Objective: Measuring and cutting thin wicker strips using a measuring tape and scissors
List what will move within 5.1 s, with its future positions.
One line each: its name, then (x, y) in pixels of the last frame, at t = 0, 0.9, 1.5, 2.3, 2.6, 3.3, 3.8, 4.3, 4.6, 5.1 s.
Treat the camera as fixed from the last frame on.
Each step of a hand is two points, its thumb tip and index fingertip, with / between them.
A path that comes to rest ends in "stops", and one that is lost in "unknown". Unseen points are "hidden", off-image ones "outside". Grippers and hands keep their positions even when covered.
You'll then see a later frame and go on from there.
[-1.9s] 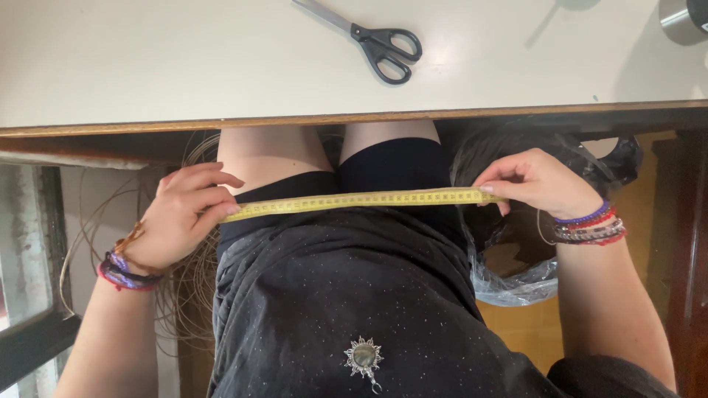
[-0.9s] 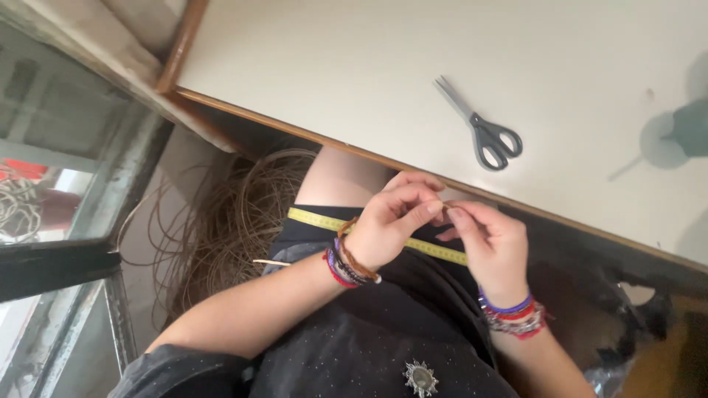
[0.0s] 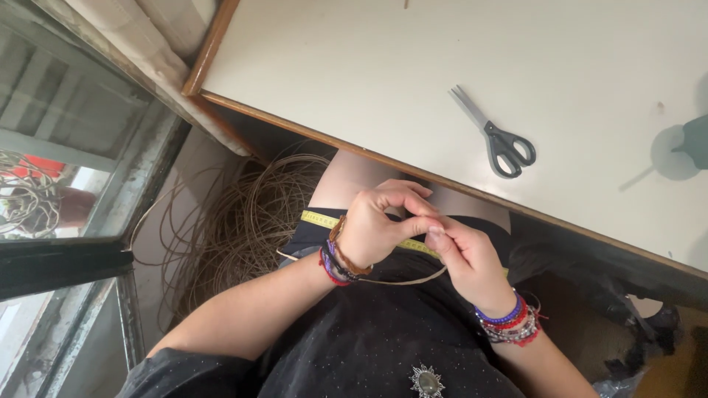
thin wicker strips: (436, 222) (417, 218) (449, 247) (434, 249) (422, 228) (416, 233) (422, 221) (410, 217) (379, 203) (357, 200)
left hand: (444, 227)/(435, 216) (352, 181)/(335, 200) (444, 252)/(443, 192) (440, 258)/(441, 210) (354, 227)/(348, 214) (392, 234)/(373, 240) (402, 224)/(398, 225) (388, 214)/(386, 218) (347, 204)/(343, 190) (398, 248)/(386, 235)
right hand: (434, 232)/(420, 227) (493, 252)/(488, 268) (463, 252)/(458, 269) (444, 248)/(440, 253) (499, 243)/(489, 252) (457, 238)/(452, 252) (455, 216)/(440, 230) (434, 221)/(426, 230) (423, 212)/(416, 217) (409, 215)/(403, 215)

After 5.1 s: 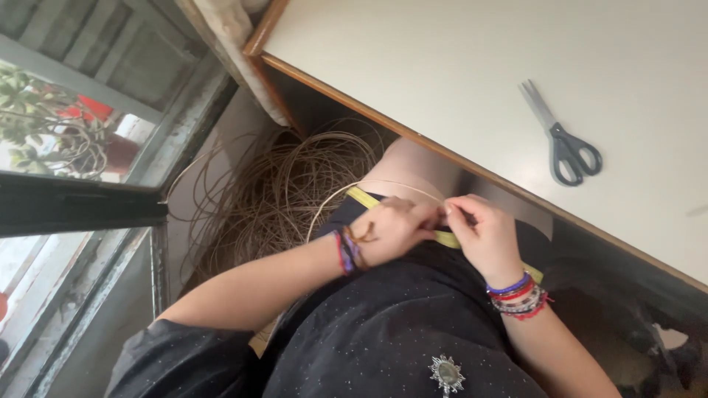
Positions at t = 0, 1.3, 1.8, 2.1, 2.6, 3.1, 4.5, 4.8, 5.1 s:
yellow measuring tape: (445, 238) (457, 236) (460, 237) (551, 256) (544, 253) (453, 214) (453, 240) (457, 247) (458, 248)
thin wicker strips: (398, 185) (461, 199) (456, 195) (423, 190) (416, 196) (430, 189) (463, 233) (466, 239) (467, 240)
left hand: (433, 240)/(422, 225) (427, 220)/(426, 214) (426, 217)/(427, 210) (468, 236)/(459, 226) (459, 216)/(458, 217) (426, 182)/(424, 188) (443, 227)/(432, 226) (431, 228)/(419, 227) (435, 228)/(420, 227)
right hand: (451, 208)/(444, 206) (517, 234)/(505, 236) (496, 221)/(486, 222) (477, 214)/(466, 210) (470, 214)/(459, 201) (487, 231)/(475, 226) (511, 252)/(500, 250) (513, 260)/(505, 256) (511, 262)/(506, 259)

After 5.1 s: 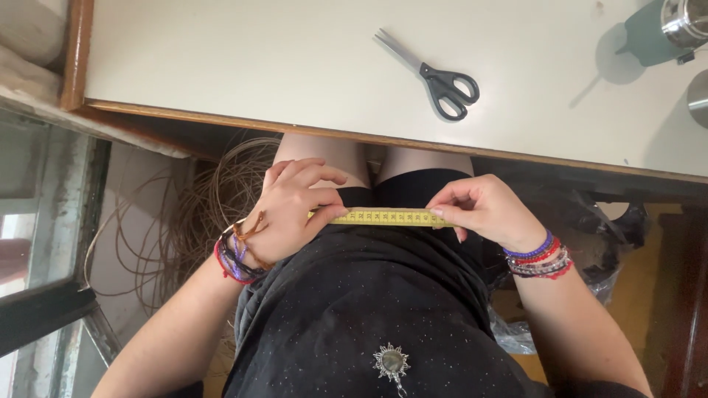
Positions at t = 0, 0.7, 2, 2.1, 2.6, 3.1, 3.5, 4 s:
black-handled scissors: (431, 75) (431, 75) (438, 157) (427, 163) (400, 154) (404, 173) (429, 99) (430, 99)
thin wicker strips: (385, 209) (318, 207) (360, 112) (364, 107) (382, 141) (374, 158) (374, 165) (382, 130)
left hand: (346, 211)/(335, 215) (283, 212)/(284, 214) (348, 119)/(358, 140) (351, 116)/(361, 136) (375, 141)/(383, 159) (369, 163)/(370, 188) (368, 174)/(370, 196) (381, 139)/(391, 143)
right hand: (435, 212)/(429, 211) (359, 209)/(357, 205) (446, 189)/(428, 167) (445, 214)/(416, 191) (395, 208)/(398, 189) (397, 205)/(401, 197) (447, 123)/(441, 102) (417, 155)/(397, 160)

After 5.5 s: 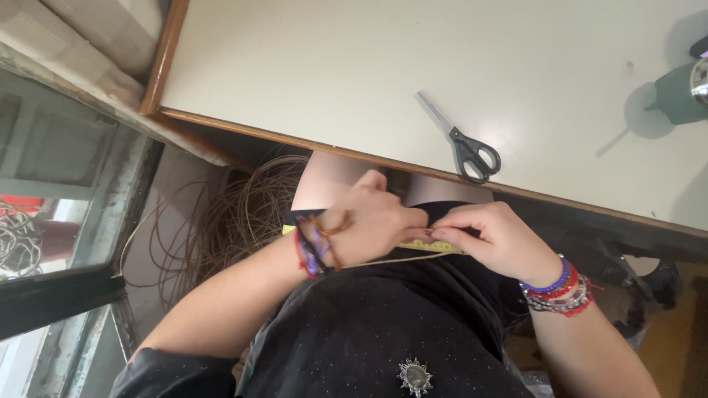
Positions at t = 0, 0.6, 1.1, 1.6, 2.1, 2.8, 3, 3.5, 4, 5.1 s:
thin wicker strips: (429, 232) (401, 237) (440, 211) (440, 247) (422, 194) (427, 199) (428, 224) (426, 217) (444, 228) (410, 202)
left hand: (426, 233)/(407, 236) (300, 199)/(310, 198) (372, 208)/(369, 216) (442, 263)/(435, 220) (331, 190)/(321, 197) (314, 198)/(308, 209) (384, 244)/(381, 195) (334, 211)/(332, 213) (411, 239)/(416, 239) (315, 193)/(320, 195)
right hand: (438, 233)/(433, 240) (517, 250)/(510, 263) (529, 235)/(514, 240) (467, 248)/(468, 257) (540, 228)/(532, 242) (559, 224)/(549, 239) (502, 236)/(498, 247) (539, 234)/(530, 249) (475, 238)/(473, 244) (519, 225)/(512, 234)

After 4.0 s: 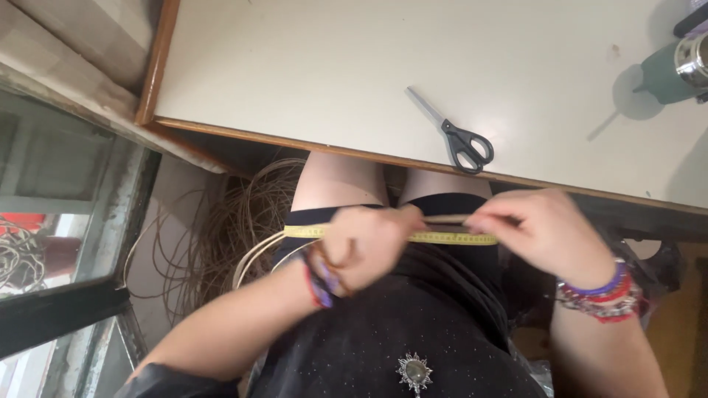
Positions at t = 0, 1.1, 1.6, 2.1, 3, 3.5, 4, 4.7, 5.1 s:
black-handled scissors: (451, 129) (451, 129) (451, 129) (451, 129) (451, 129) (451, 129) (449, 130) (425, 213) (414, 216)
thin wicker strips: (442, 220) (407, 197) (424, 208) (430, 230) (434, 231) (439, 218) (405, 194) (382, 185) (393, 207)
left hand: (410, 232)/(416, 233) (313, 193)/(318, 195) (367, 216)/(385, 211) (431, 241)/(428, 192) (418, 237)/(407, 236) (442, 225)/(426, 221) (398, 195)/(390, 211) (374, 193)/(379, 212) (387, 209)/(387, 235)
right hand: (473, 228)/(472, 234) (516, 212)/(510, 222) (483, 216)/(478, 222) (437, 222)/(442, 233) (453, 234)/(450, 243) (452, 220)/(452, 229) (471, 155)/(467, 126) (434, 255)/(412, 237) (406, 251)/(410, 242)

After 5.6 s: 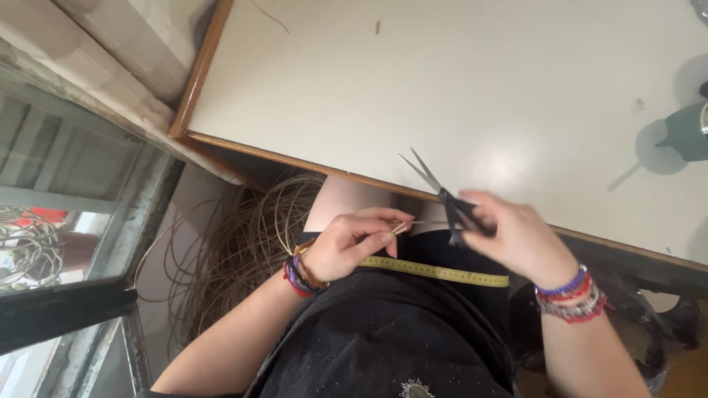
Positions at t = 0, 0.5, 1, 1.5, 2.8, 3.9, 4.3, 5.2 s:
black-handled scissors: (448, 200) (451, 168) stops
thin wicker strips: (398, 229) (397, 194) (409, 186) (435, 209) (432, 245) (416, 244) (356, 243) (463, 234)
left hand: (392, 233)/(398, 252) (397, 204)/(413, 219) (409, 195)/(427, 189) (422, 197)/(411, 157) (455, 220)/(420, 261) (340, 226)/(333, 231) (469, 274)/(461, 251) (423, 241)/(425, 235)
right hand: (461, 236)/(455, 198) (431, 219)/(423, 224) (412, 217)/(398, 226) (434, 224)/(430, 247) (447, 249)/(453, 266) (502, 262)/(527, 283) (472, 263)/(476, 276) (507, 243)/(494, 252)

